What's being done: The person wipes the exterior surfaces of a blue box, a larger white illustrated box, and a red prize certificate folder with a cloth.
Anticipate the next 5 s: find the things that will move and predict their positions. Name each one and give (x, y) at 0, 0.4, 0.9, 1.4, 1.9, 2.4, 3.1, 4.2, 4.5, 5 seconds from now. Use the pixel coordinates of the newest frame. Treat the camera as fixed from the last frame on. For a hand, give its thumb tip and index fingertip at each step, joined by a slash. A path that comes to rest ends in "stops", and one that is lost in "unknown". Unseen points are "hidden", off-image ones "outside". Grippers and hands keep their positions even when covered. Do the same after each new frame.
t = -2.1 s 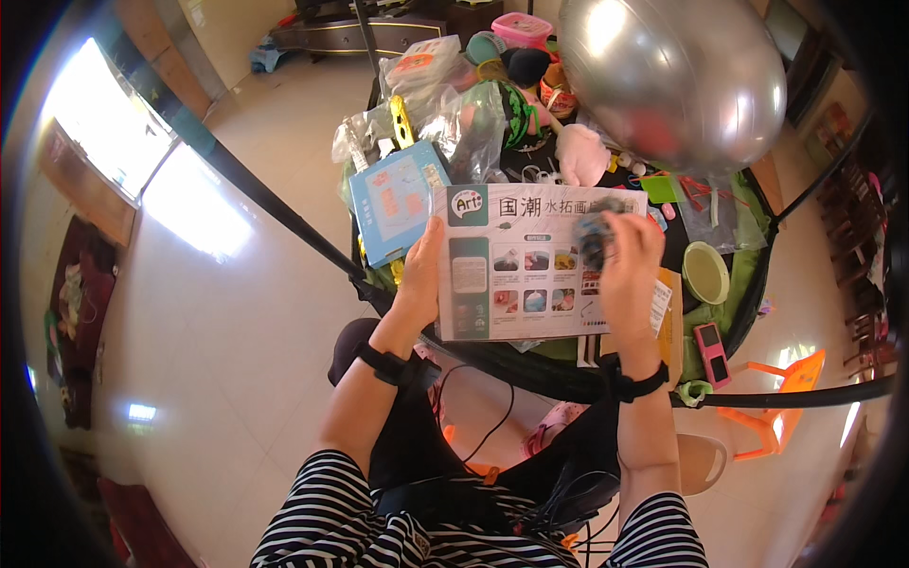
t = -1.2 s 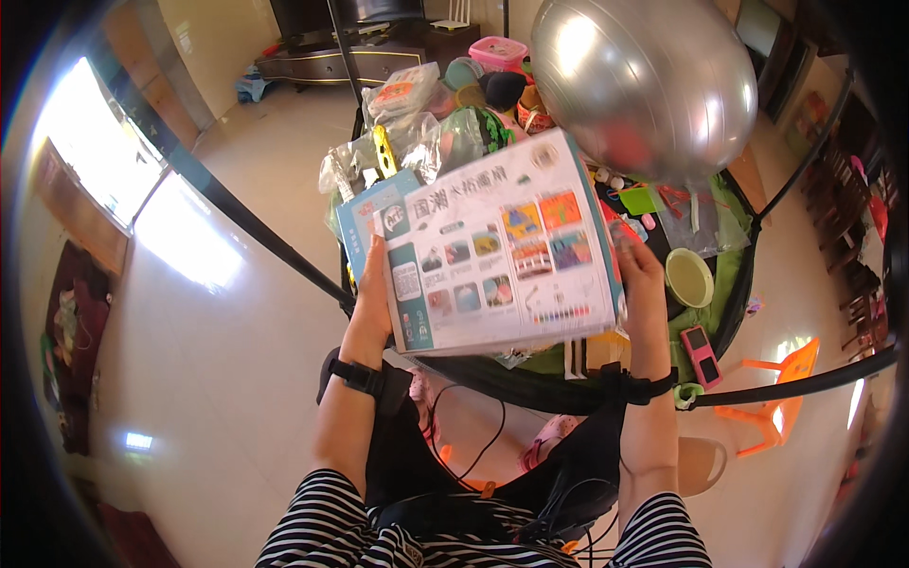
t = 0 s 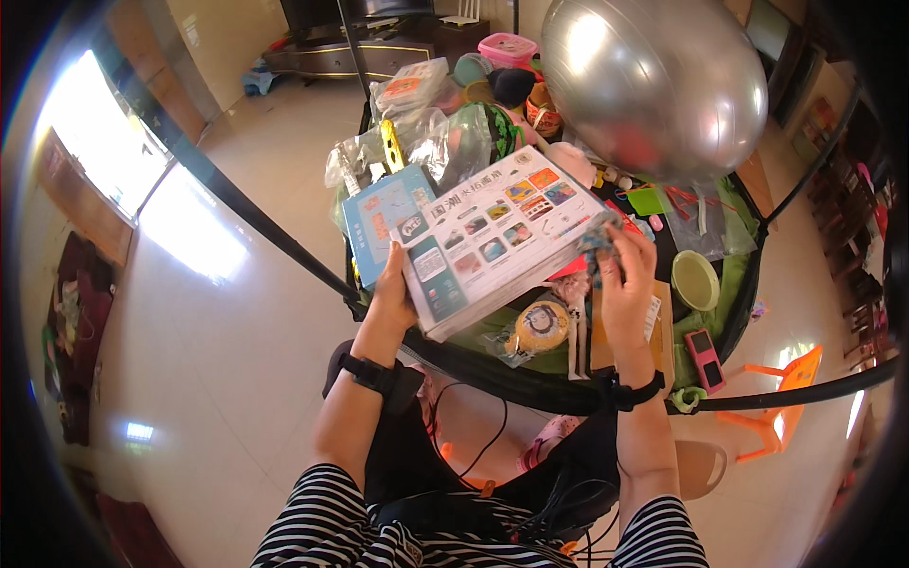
white illustrated art kit box: (501, 236) (489, 211) (499, 189) (494, 229) (493, 245) (512, 240) (513, 233) (521, 248) (525, 261) (537, 326)
blue-gray patterned cloth: (599, 239) (505, 288) (572, 289) (606, 273) (594, 242) (486, 335) (500, 311) (562, 337) (612, 310) (649, 238)
left hand: (396, 239)/(425, 238) (410, 236)/(436, 222) (459, 294)/(466, 249) (445, 260)/(466, 246) (440, 254)/(465, 242) (449, 253)/(476, 248) (457, 254)/(487, 249) (467, 271)/(501, 277) (461, 270)/(491, 274) (479, 303)/(504, 318)
right hand: (598, 256)/(604, 229) (515, 307)/(516, 277) (564, 285)/(560, 259) (597, 276)/(598, 246) (587, 256)/(609, 223) (479, 348)/(466, 318) (503, 321)/(506, 290) (568, 357)/(565, 308) (585, 334)/(590, 295) (653, 241)/(657, 231)

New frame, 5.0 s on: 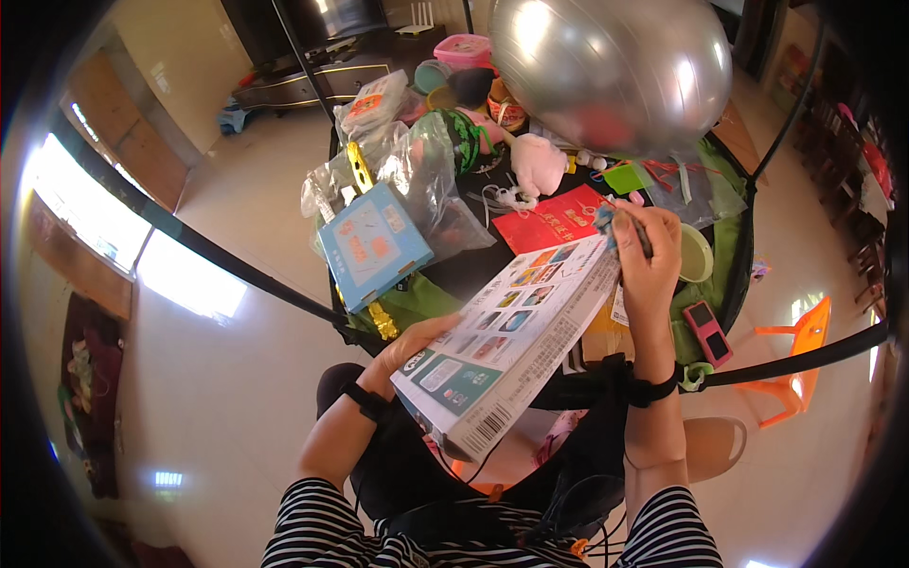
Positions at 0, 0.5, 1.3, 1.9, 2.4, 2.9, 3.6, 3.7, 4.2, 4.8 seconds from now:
white illustrated art kit box: (508, 329) (507, 324) (481, 294) (495, 270) (484, 253) (390, 227) (398, 221) (391, 221) stops
blue-gray patterned cloth: (611, 220) (613, 218) (590, 232) (621, 234) (598, 264) (567, 281) (610, 266) (616, 263) (624, 267) (583, 294)
left hand: (452, 312)/(482, 323) (451, 310)/(478, 321) (439, 305)/(486, 322) (452, 301)/(495, 324) (465, 312)/(476, 293) (341, 236)/(345, 234) (374, 249)/(354, 235) (420, 249)/(403, 231) (530, 249)/(535, 253) (538, 300)/(537, 281)
right hand: (615, 222)/(620, 210) (617, 220)/(619, 217) (572, 245)/(590, 206) (616, 214)/(612, 211) (596, 244)/(589, 239) (557, 268)/(557, 266) (601, 247)/(601, 244) (610, 242)/(610, 241) (623, 246)/(623, 244) (573, 277)/(576, 268)

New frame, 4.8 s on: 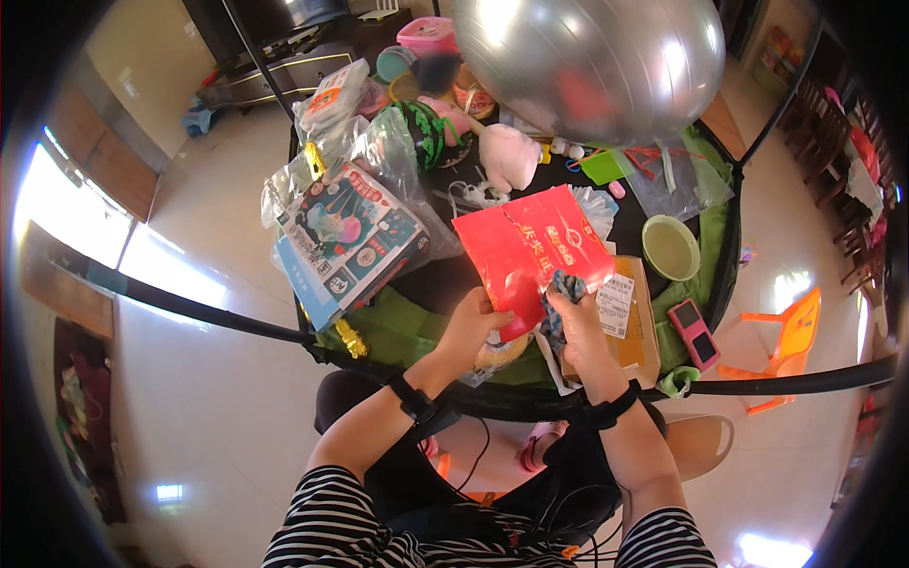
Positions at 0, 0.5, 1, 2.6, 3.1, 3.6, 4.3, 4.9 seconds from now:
blue-gray patterned cloth: (561, 304) (570, 296) (556, 300) (463, 305) (441, 307) (424, 331) (427, 318) (476, 287)
red prize certificate with cream back: (533, 256) (480, 294) (454, 329) hidden hidden hidden (467, 392) (430, 402)
left hand: (512, 313)/(511, 291) (509, 384)/(521, 347) (446, 327)/(482, 319) unknown
right hand: (549, 287)/(553, 275) (558, 297)/(556, 281) (543, 311)/(546, 284) (466, 315)/(475, 288) (449, 322)/(449, 297) (439, 334)/(438, 309) (443, 329)/(433, 305) (473, 293)/(483, 275)

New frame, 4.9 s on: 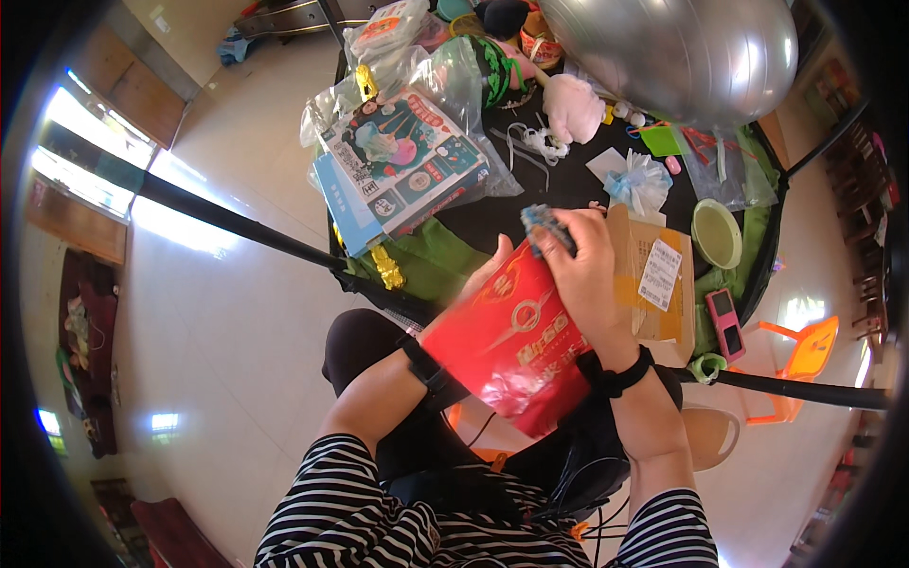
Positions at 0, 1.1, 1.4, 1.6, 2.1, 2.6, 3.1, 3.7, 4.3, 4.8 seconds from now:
blue-gray patterned cloth: (545, 227) (558, 239) (618, 226) (626, 231) (612, 201) (486, 277) (489, 276) (562, 249) (478, 290) (544, 242)
red prize certificate with cream back: (517, 338) (507, 305) (542, 259) (553, 240) (533, 230) (543, 227) (547, 225) (520, 216) (499, 225) (479, 232)
left hand: (502, 240)/(550, 250) (460, 214)/(515, 213) (467, 227)/(510, 223) (482, 226)/(534, 229) (484, 223)/(525, 227) (478, 216)/(524, 222) (466, 215)/(519, 234) (434, 201)/(520, 197) (482, 264)/(509, 252) (488, 256)/(519, 243)
right hand: (542, 233)/(554, 216) (552, 225)/(567, 221) (620, 196)/(614, 205) (644, 196)/(634, 204) (607, 209)/(622, 196) (497, 287)/(499, 270) (509, 285)/(511, 262) (568, 239)/(580, 223) (500, 296)/(495, 263) (555, 246)/(567, 225)

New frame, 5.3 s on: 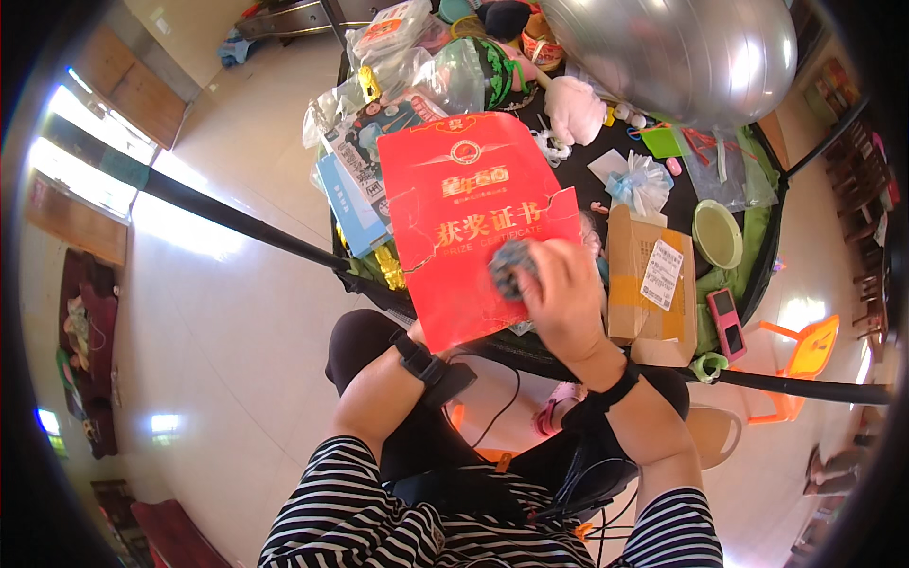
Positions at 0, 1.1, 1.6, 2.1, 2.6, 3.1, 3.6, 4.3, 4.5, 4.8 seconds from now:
blue-gray patterned cloth: (511, 267) (485, 296) (573, 259) (641, 228) (494, 321) (557, 264) (540, 265) (573, 240) (580, 244) (593, 241)
red prize certificate with cream back: hidden hidden (483, 217) (565, 164) (509, 205) (533, 210) (550, 215) (448, 168) (407, 156) (411, 165)
right hand: (527, 274)/(533, 246) (496, 309)/(497, 280) (586, 229)/(593, 226) (651, 216)/(654, 204) (506, 323)/(502, 312) (568, 242)/(577, 237) (553, 244)/(568, 224) (578, 228)/(586, 216) (587, 230)/(598, 219) (598, 228)/(609, 218)

